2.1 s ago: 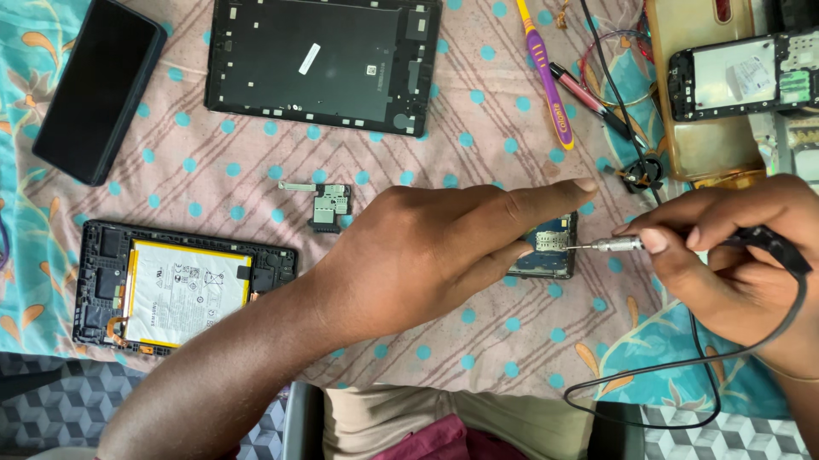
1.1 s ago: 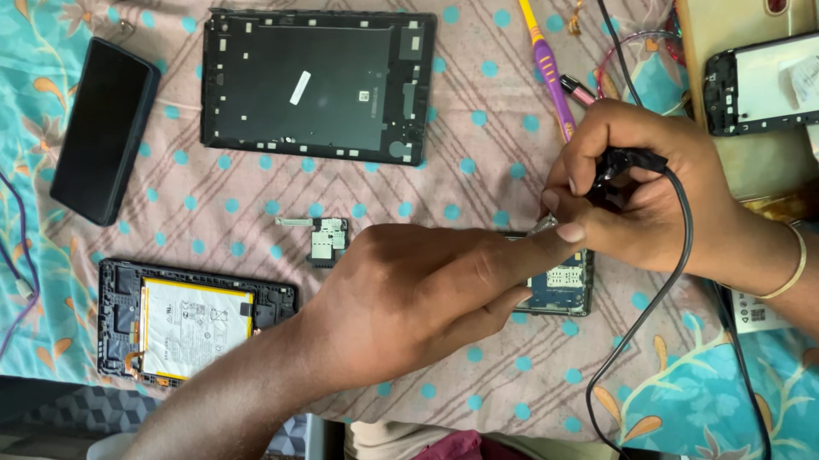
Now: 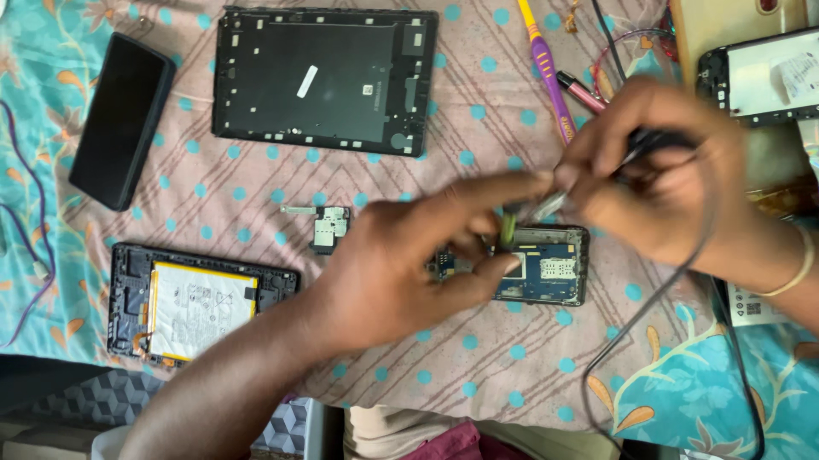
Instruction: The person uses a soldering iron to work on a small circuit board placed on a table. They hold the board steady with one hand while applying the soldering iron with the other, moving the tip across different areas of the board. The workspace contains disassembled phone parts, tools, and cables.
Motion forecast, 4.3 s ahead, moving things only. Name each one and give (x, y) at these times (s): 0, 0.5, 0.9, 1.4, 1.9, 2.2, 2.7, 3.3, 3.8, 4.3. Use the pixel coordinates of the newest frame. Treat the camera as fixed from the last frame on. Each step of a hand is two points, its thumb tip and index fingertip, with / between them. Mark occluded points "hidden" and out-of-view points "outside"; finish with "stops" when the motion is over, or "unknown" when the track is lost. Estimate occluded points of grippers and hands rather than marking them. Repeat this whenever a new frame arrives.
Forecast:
corded soldering iron: (608, 166) (620, 142) (623, 181) (583, 236) (653, 220) (668, 215) (662, 222) (624, 235) (597, 270) (580, 281)
opened phone with blue circuit board: (527, 266) (520, 263) (515, 254) (482, 265) stops
small green screwdriver: (508, 230) (504, 266) (469, 212) (450, 173) (471, 214) (469, 203) (462, 205) (470, 212) (472, 207) (471, 195)
left hand: (510, 259)/(533, 172) (495, 292)/(542, 227) (474, 234)/(498, 168) (456, 202)/(451, 126) (478, 240)/(491, 162) (477, 236)/(482, 160) (478, 234)/(480, 155) (474, 236)/(488, 165) (480, 251)/(488, 157) (482, 240)/(478, 137)
right hand: (578, 174)/(613, 156) (586, 151)/(616, 137) (580, 196)/(613, 178) (545, 251)/(569, 233) (617, 220)/(648, 197) (632, 211)/(665, 184) (628, 218)/(657, 203) (605, 235)/(650, 216) (573, 276)/(591, 256) (555, 288)/(579, 278)

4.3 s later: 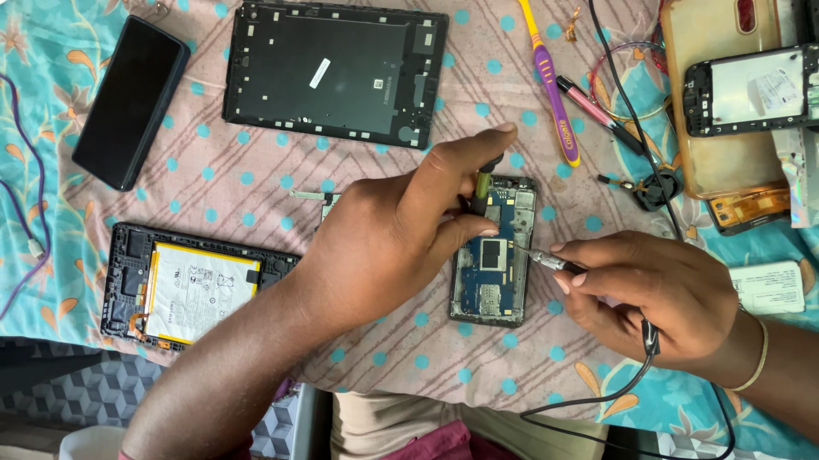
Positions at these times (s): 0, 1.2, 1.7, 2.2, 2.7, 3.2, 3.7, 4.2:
small green screwdriver: (482, 187) (494, 157) (493, 199) (499, 195) (500, 200) (499, 201) (500, 202) (499, 208)
left hand: (490, 231)/(493, 130) (511, 193)/(490, 117) (507, 233)/(494, 151) (511, 230)/(511, 140) (515, 237)/(514, 148) (517, 237)/(513, 146) (517, 238)/(512, 152) (515, 237)/(511, 159)
right hand: (557, 281)/(582, 269) (553, 281)/(583, 282) (553, 285)/(579, 284) (552, 287)/(579, 284) (551, 287)/(579, 284) (550, 288)/(581, 285) (548, 290)/(591, 295) (549, 294)/(594, 296)

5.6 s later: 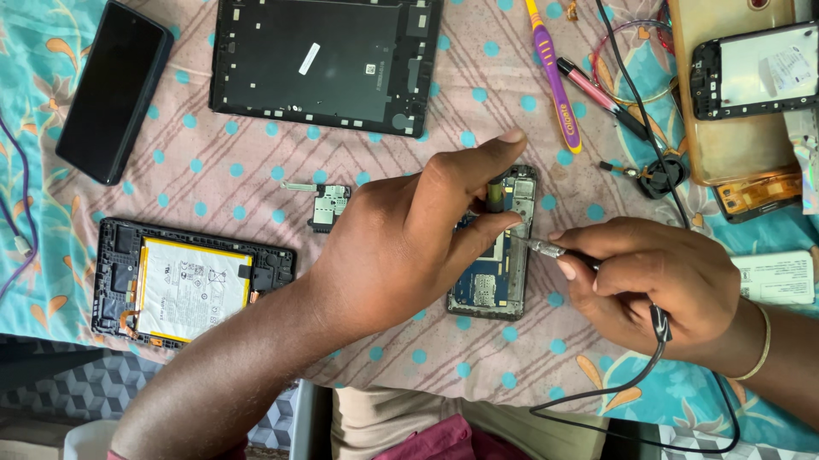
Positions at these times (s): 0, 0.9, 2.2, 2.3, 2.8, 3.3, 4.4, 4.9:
left hand: (511, 228)/(489, 149) (508, 229)/(489, 142) (512, 229)/(503, 141) (514, 226)/(504, 141) (513, 227)/(501, 138) (514, 229)/(512, 137) stops
right hand: (558, 265)/(603, 274) (570, 258)/(615, 257) (560, 264)/(603, 268) (560, 265)/(603, 269) (567, 262)/(611, 265) (558, 265)/(601, 264) (562, 262)/(610, 271) (565, 263)/(613, 273)

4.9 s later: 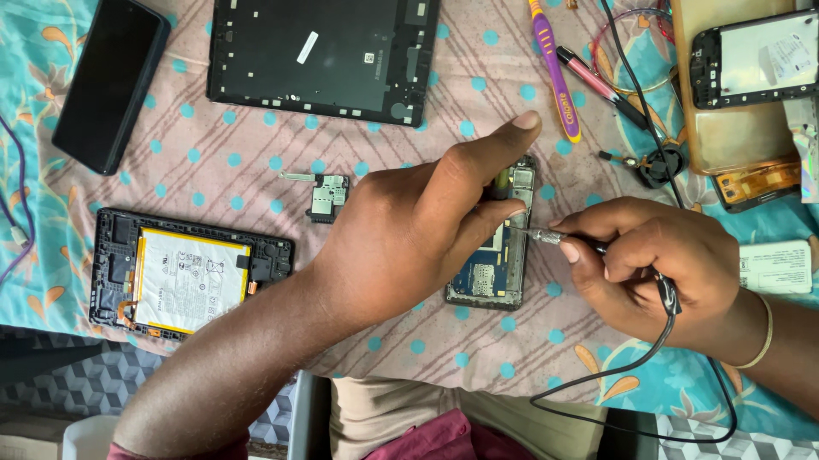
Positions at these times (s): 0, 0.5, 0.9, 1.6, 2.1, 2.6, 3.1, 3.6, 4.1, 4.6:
corded soldering iron: (599, 248) (605, 237) (605, 234) (607, 228) (610, 224) (609, 223) (636, 246) (659, 237) (704, 208) (708, 177)
left hand: (518, 214)/(520, 119) (521, 216)/(518, 121) (522, 212)/(519, 123) (517, 218)/(507, 122) (522, 215)/(509, 117) (523, 214)/(510, 117) (521, 217)/(518, 117) (523, 217)/(518, 121) (516, 210)/(507, 105) (516, 207)/(509, 106)
right hand: (566, 253)/(615, 262) (574, 240)/(621, 245) (575, 237)/(626, 239) (580, 233)/(628, 229) (582, 230)/(634, 219) (583, 230)/(633, 219) (599, 243)/(648, 223) (646, 242)/(697, 207) (710, 219)/(738, 171) (759, 161)/(737, 139)

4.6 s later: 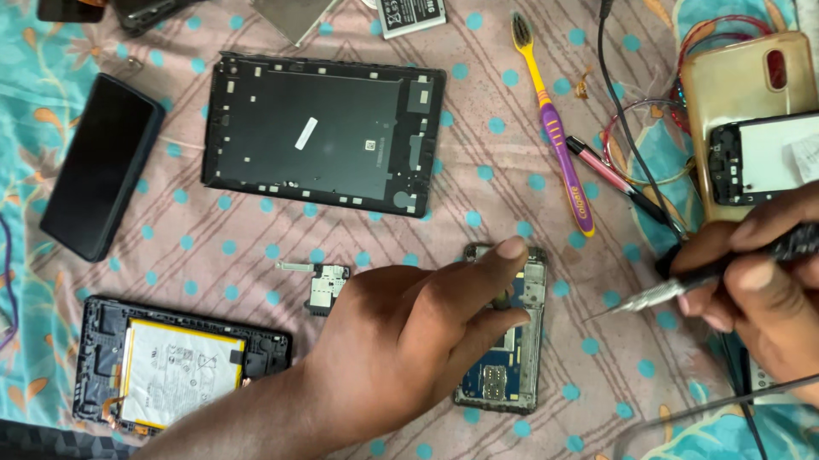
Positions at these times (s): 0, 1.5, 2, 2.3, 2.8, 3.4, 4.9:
corded soldering iron: (710, 273) outside outside outside outside outside (552, 364)
small green screwdriver: (500, 299) (494, 300) (493, 297) (493, 298) (493, 297) (478, 297) (477, 311)
left hand: (516, 327)/(504, 248) (509, 331)/(489, 253) (509, 327)/(487, 254) (508, 328)/(485, 255) (507, 326)/(492, 251) (492, 331)/(482, 257) (492, 337)/(480, 268)
right hand: (761, 265)/(736, 237) outside outside outside outside outside (540, 367)/(577, 379)

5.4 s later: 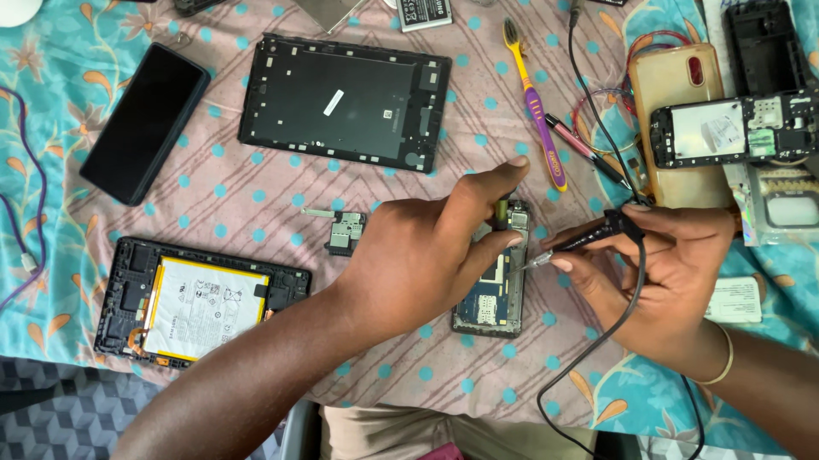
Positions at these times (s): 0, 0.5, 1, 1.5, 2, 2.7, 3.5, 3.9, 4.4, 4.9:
corded soldering iron: (578, 241) (572, 250) (560, 277) (565, 272) (582, 250) (620, 269) (608, 312) (587, 296) (597, 294) (594, 263)
right hand: (568, 265)/(642, 220) (558, 274)/(623, 221) (541, 307)/(583, 250) (545, 279)/(587, 251) (561, 269)/(638, 221) (602, 276)/(653, 247) (582, 346)/(567, 315) (567, 313)/(561, 294) (585, 309)/(576, 293) (578, 283)/(563, 263)

